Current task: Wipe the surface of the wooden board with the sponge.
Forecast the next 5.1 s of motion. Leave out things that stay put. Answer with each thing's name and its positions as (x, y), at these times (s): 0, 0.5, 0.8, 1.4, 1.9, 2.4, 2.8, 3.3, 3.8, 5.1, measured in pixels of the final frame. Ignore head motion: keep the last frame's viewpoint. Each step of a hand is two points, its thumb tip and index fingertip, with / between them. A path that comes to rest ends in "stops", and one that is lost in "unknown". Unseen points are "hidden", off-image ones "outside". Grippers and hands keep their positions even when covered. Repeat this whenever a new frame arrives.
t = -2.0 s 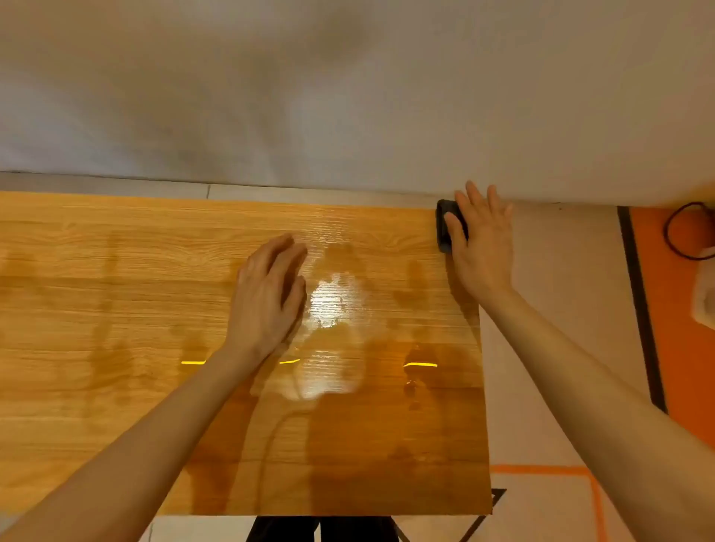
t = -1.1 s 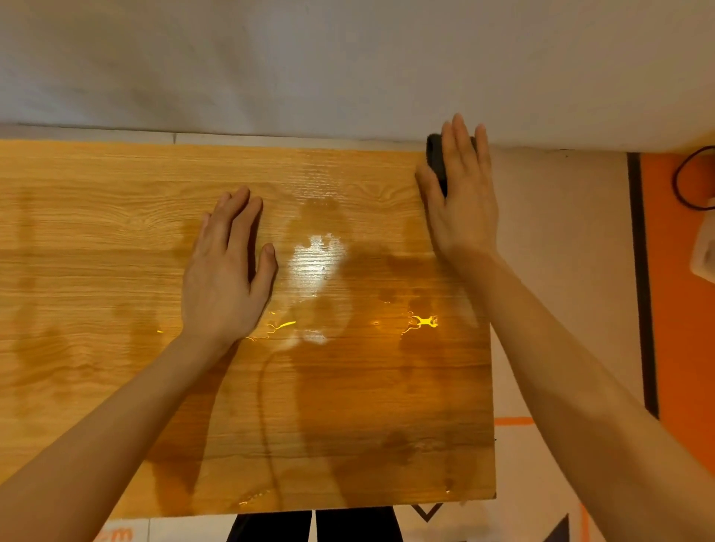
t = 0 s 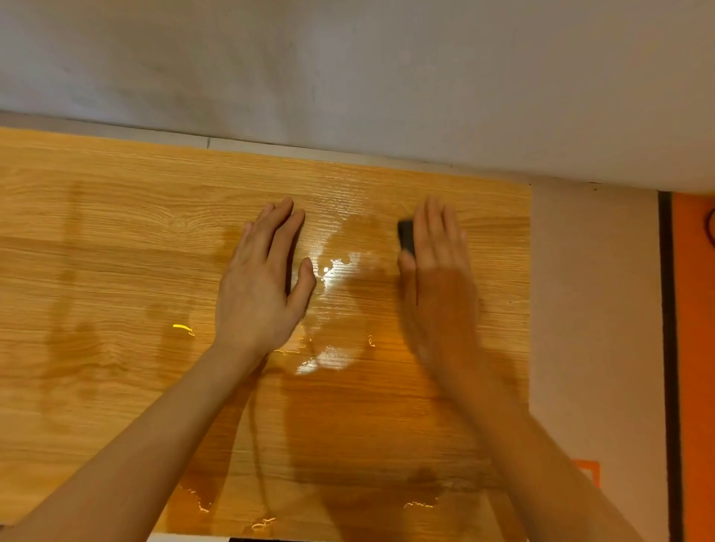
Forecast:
dark gray sponge pad: (414, 240) (374, 269) (366, 167) (340, 155) (323, 175) (317, 263) (344, 276) (409, 294) (456, 320) (300, 353)
left hand: (305, 253)/(292, 207) (304, 256)/(292, 210) (265, 251)/(257, 206) (247, 252)/(236, 207) (247, 254)/(237, 207) (247, 253)/(236, 207) (245, 252)/(235, 206) (246, 253)/(236, 208) (244, 332)/(237, 279) (245, 338)/(236, 289)
right hand: (408, 249)/(426, 208) (371, 278)/(384, 234) (362, 172)/(372, 142) (337, 163)/(350, 128) (322, 182)/(335, 142) (310, 280)/(327, 235) (357, 305)/(377, 256) (409, 315)/(458, 288) (435, 337)/(486, 310) (299, 370)/(322, 330)

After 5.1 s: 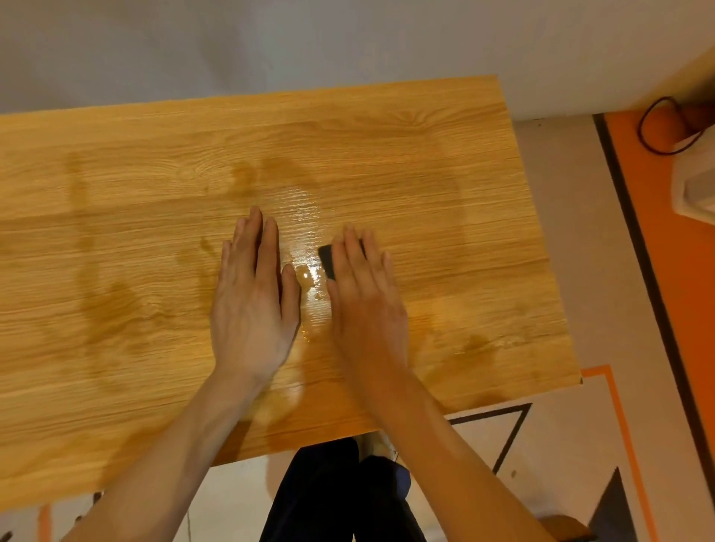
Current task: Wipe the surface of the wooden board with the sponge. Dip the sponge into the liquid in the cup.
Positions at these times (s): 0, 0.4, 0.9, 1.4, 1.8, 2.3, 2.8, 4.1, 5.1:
dark gray sponge pad: (336, 262) (360, 371) (376, 360) (424, 357) (455, 326) (520, 329) (519, 305) (385, 416) (413, 418)
left hand: (280, 260)/(260, 217) (280, 259)/(260, 217) (281, 261)/(260, 216) (298, 323)/(281, 276) (300, 324)/(280, 278) (302, 325)/(281, 276) (300, 323)/(280, 275) (323, 337)/(310, 282) (322, 337)/(309, 282)
right hand: (338, 281)/(352, 232) (366, 394)/(357, 342) (388, 392)/(370, 347) (432, 381)/(419, 342) (459, 348)/(460, 304) (520, 344)/(521, 302) (516, 325)/(534, 289) (360, 428)/(397, 401) (390, 421)/(442, 420)

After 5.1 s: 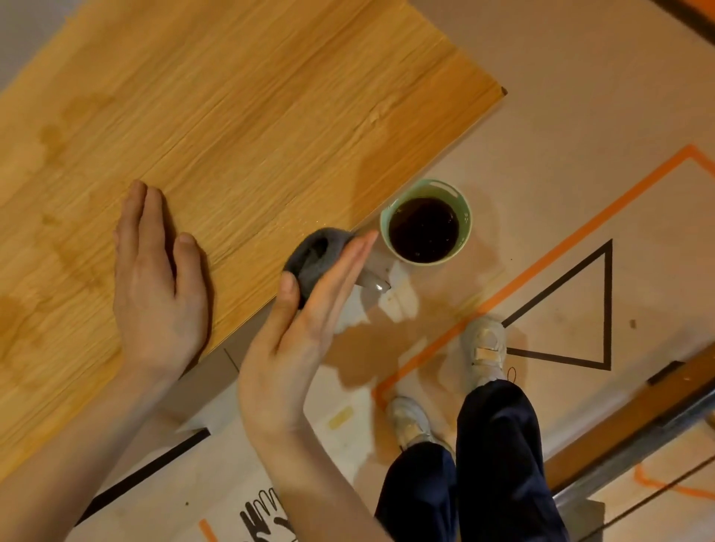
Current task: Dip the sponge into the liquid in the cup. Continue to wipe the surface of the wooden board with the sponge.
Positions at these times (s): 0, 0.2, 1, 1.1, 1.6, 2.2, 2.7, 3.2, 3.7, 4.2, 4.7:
dark gray sponge pad: (318, 260) (459, 134) (537, 53) (512, 66) (518, 28) outside outside outside outside outside outside
left hand: (175, 232)/(145, 191) (175, 232)/(147, 189) (217, 134)/(184, 91) (272, 79)/(238, 44) (336, 39)/outside (330, 45)/outside (333, 42)/outside (334, 37)/outside outside outside outside
right hand: (292, 276)/(360, 247) (424, 175)/(446, 141) (546, 51)/(531, 31) (525, 64)/(489, 49) (523, 47)/outside outside outside outside outside outside outside

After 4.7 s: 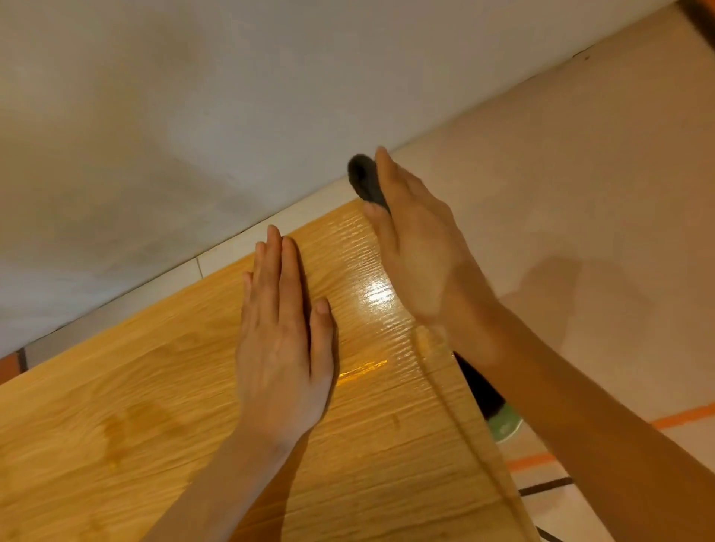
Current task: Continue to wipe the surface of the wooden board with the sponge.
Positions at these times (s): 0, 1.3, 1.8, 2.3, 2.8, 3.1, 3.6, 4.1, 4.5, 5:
dark gray sponge pad: (368, 182) (208, 263) (268, 227) (195, 281) (8, 374) (143, 303) (131, 422) (119, 437) (114, 447) (81, 435)
left hand: (315, 293)/(285, 238) (142, 384)/(109, 343) (140, 383)/(107, 342) (26, 456)/(6, 416) (19, 458)/outside (24, 459)/outside (20, 459)/outside stops
right hand: (367, 196)/(376, 133) (211, 253)/(215, 244) (263, 232)/(275, 214) (176, 284)/(191, 263) outside/(4, 359) (142, 316)/(138, 285) (122, 450)/(126, 400) (120, 462)/(112, 414) (151, 462)/(88, 434) (115, 450)/(61, 422)

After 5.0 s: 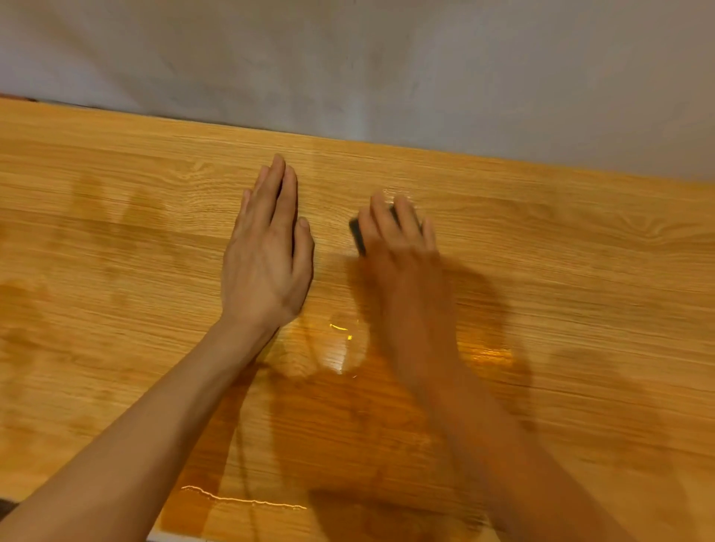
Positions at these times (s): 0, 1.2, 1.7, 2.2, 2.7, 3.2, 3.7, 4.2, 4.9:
dark gray sponge pad: (371, 231) (532, 290) (536, 351) (443, 354) (323, 374) (330, 406) (499, 457) (520, 412) outside
left hand: (297, 214)/(282, 165) (286, 273)/(279, 220) (281, 335)/(272, 279) (277, 332)/(268, 278) (284, 335)/(275, 281) (269, 390)/(269, 330) (273, 429)/(271, 368) stops
right hand: (381, 264)/(373, 208) (525, 304)/(558, 265) (530, 354)/(550, 315) (435, 379)/(460, 336) (333, 419)/(327, 350) (317, 433)/(327, 387) (490, 475)/(510, 428) (517, 433)/(532, 383) outside/(441, 523)

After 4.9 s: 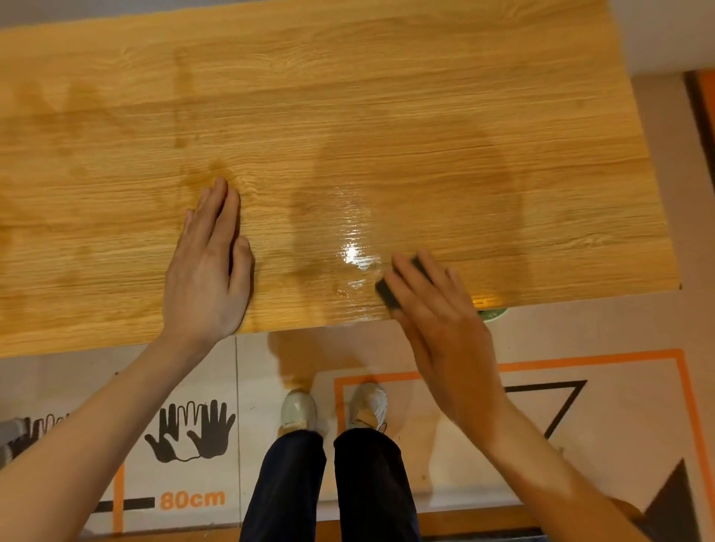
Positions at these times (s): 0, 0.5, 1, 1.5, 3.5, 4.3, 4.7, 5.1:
dark gray sponge pad: (401, 285) (356, 285) (313, 287) (400, 268) (215, 332) (292, 295) (170, 287) (221, 262)
left hand: (238, 233)/(225, 187) (238, 234)/(225, 188) (238, 233)/(224, 187) (235, 232)/(221, 186) (133, 245)/(128, 198) (134, 249)/(129, 200) stops
right hand: (402, 306)/(392, 266) (358, 303)/(344, 269) (311, 306)/(301, 270) (392, 278)/(404, 250) (210, 348)/(231, 329) (301, 310)/(302, 272) (178, 300)/(172, 266) (212, 278)/(218, 246)

